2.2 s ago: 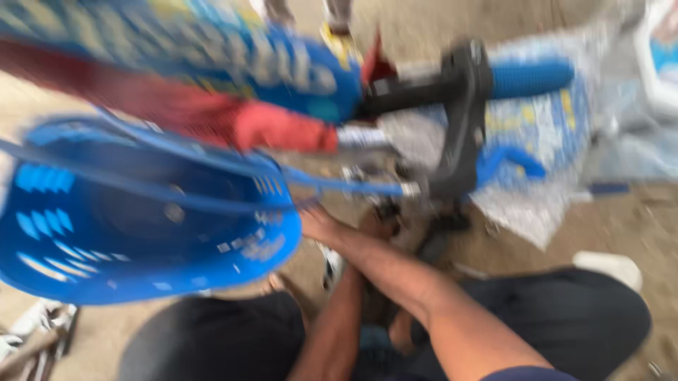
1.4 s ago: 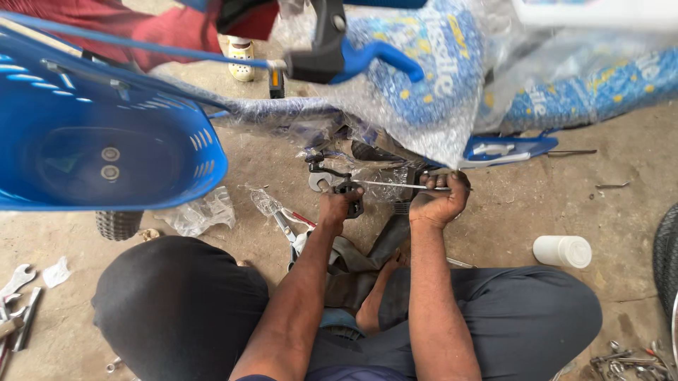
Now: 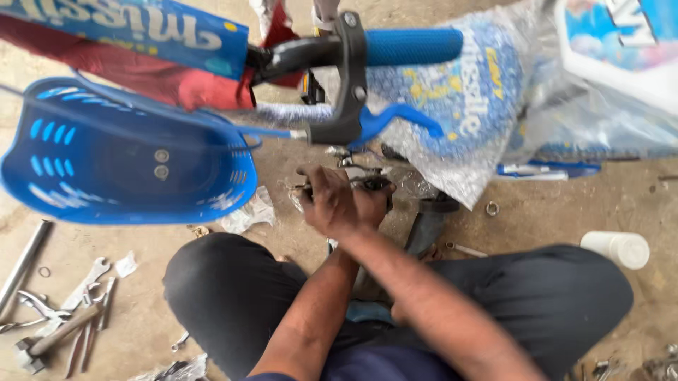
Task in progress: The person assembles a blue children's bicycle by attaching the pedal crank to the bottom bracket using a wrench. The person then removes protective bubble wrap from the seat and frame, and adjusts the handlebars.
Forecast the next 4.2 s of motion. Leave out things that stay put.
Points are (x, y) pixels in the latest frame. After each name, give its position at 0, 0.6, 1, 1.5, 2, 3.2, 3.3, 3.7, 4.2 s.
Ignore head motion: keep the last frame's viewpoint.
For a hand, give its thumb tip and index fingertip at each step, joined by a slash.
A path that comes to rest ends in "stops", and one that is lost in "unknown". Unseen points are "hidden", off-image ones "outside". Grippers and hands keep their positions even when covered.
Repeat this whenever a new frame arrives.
long flat steel wrench: (339, 182) (337, 186) (335, 189) (334, 191) (321, 193) (337, 185) (338, 184) (332, 178) (372, 196)
black pedal with orange reflector: (378, 194) (382, 195) (385, 196) (389, 197) (381, 186) (375, 178) (375, 177) (373, 179) (380, 204)
left hand: (392, 194)/(384, 198) (400, 202)/(387, 204) (401, 206)/(386, 206) (403, 192)/(381, 193) (370, 203)/(358, 204) (346, 179)/(349, 171) (338, 176)/(340, 166) (324, 187)/(312, 181) (354, 213)/(344, 206)
right hand: (298, 192)/(302, 174) (314, 208)/(316, 194) (272, 173)/(275, 167) (288, 208)/(294, 200) (365, 193)/(397, 168) (362, 181)/(376, 173) (364, 180)/(379, 168) (355, 181)/(375, 167) (394, 202)/(392, 184)

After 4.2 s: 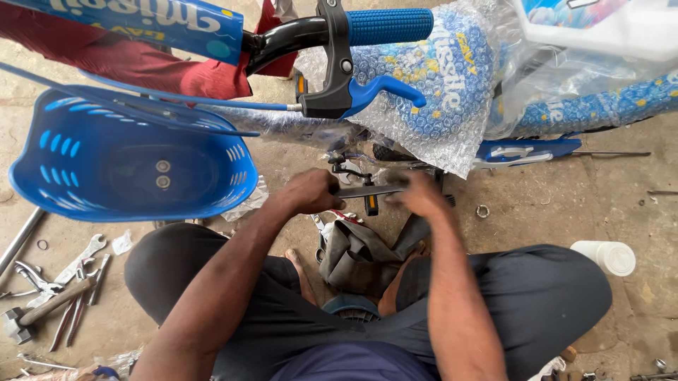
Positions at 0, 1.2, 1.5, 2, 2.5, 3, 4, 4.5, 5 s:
long flat steel wrench: (362, 192) (395, 171) (403, 180) (354, 211) (318, 203) (348, 191) (405, 168) (400, 169) hidden
left hand: (343, 206)/(334, 201) (372, 201)/(374, 197) (383, 202)/(377, 199) (389, 208)/(380, 203) (380, 214)/(372, 210) (383, 210)/(376, 207) (385, 180)/(378, 180) (383, 181)/(374, 178) (394, 184)/(381, 181)
right hand: (385, 199)/(384, 183) (419, 159)/(450, 147) (404, 166)/(413, 166) (344, 226)/(346, 210) (327, 213)/(323, 194) (289, 181)/(282, 163) (448, 163)/(472, 157) (406, 162)/(435, 146) (406, 146)/(414, 139)

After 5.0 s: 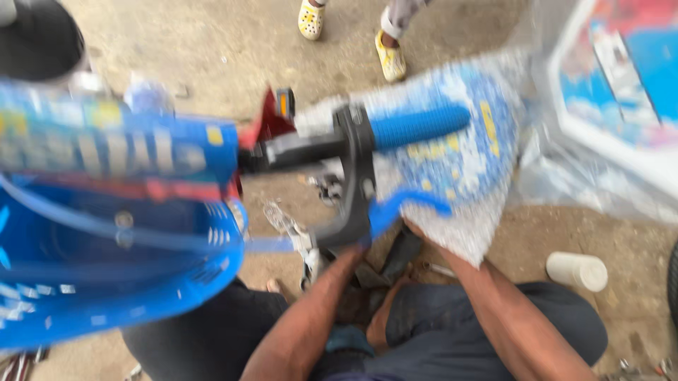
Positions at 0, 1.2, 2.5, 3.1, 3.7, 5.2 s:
long flat steel wrench: hidden (384, 210) hidden (302, 199) hidden (316, 198)
left hand: (384, 215)/(370, 211) (369, 209)/(356, 206) (378, 208)/(366, 202) (363, 199)/(351, 195) (359, 209)/(346, 208) (371, 195)/(361, 190)
right hand: (403, 190)/(409, 179) (396, 191)/(398, 186) (473, 181)/(451, 160) (245, 205)/(247, 201) (424, 192)/(408, 188) (260, 214)/(270, 206)

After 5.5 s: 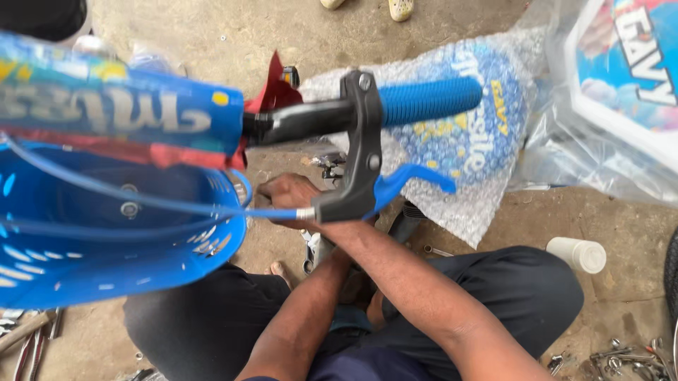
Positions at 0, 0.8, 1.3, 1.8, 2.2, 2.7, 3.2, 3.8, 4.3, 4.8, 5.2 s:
long flat steel wrench: (317, 192) (306, 174) (304, 176) (311, 182) (315, 186) (311, 173) (339, 199) (380, 202) (387, 185) hidden hidden
black pedal with orange reflector: (366, 199) (360, 186) (357, 179) (350, 188) (351, 183) (353, 178) (356, 199) (355, 200) (361, 198) (358, 193) hidden
left hand: (375, 194)/(364, 187) (370, 178)/(364, 174) (320, 188)/(317, 167) (307, 194)/(307, 192) (304, 194)/(303, 197) (291, 184)/(287, 180) (311, 210)/(318, 203) (356, 187)/(360, 185) (365, 201)/(358, 193) (370, 196)/(360, 190) (383, 207)/(372, 200)
right hand: (264, 201)/(270, 203) (262, 184)/(256, 172) (340, 184)/(370, 167) (335, 175)/(354, 172) (331, 182)/(344, 179) (334, 176)/(355, 172) (366, 212)/(363, 197) (396, 201)/(399, 179) (404, 185)/(418, 171) (382, 208)/(381, 199) (350, 207)/(347, 196)

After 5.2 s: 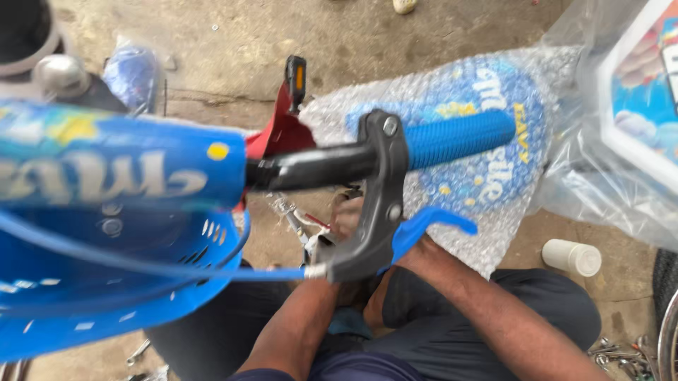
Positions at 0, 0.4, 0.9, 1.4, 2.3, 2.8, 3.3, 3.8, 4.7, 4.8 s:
long flat steel wrench: hidden hidden hidden hidden (427, 195) (424, 197) (411, 195) hidden hidden hidden
left hand: (382, 214)/(371, 206) (382, 203)/(370, 196) (387, 214)/(376, 206) (383, 211)/(371, 202) (389, 194)/(380, 189) (387, 205)/(380, 197) (388, 204)/(379, 196) (386, 202)/(372, 192) (382, 237)/(369, 229) (382, 243)/(369, 235)
right hand: (352, 225)/(349, 213) (346, 223)/(344, 210) (374, 227)/(371, 214) (220, 191)/(229, 181) (424, 180)/(434, 187) (499, 176)/(512, 189) (483, 189)/(492, 173) (435, 214)/(433, 203) (432, 226)/(424, 213) (434, 229)/(425, 216)

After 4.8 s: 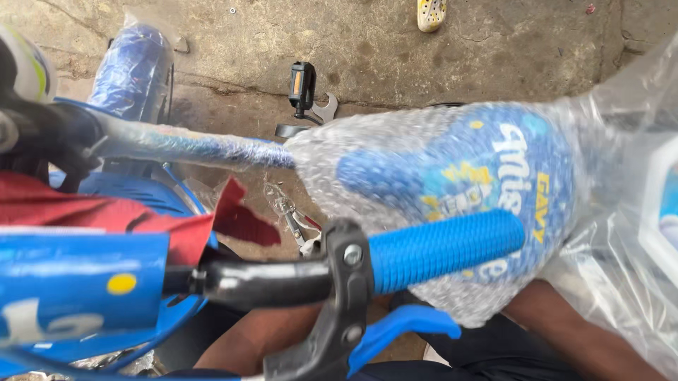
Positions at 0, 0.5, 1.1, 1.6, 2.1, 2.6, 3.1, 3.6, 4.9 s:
long flat steel wrench: hidden hidden (287, 217) (413, 237) (417, 223) (414, 225) (411, 227) hidden (387, 230)
black pedal with orange reflector: hidden hidden (365, 220) (369, 230) (372, 228) (369, 221) (367, 214) hidden (370, 201)
left hand: (377, 257)/(366, 246) (353, 253)/(345, 242) (372, 216)/(366, 207) (382, 227)/(377, 220) (386, 224)/(381, 217) (390, 222)/(377, 212) (381, 213)/(374, 208) (385, 233)/(376, 219) (379, 202)/(368, 194)
right hand: (429, 263)/(422, 246) (225, 186)/(222, 172) (256, 228)/(256, 214) (502, 255)/(479, 241) (517, 234)/(502, 208) (524, 223)/(503, 196) (490, 255)/(475, 228) (444, 260)/(439, 228) (411, 257)/(411, 244)

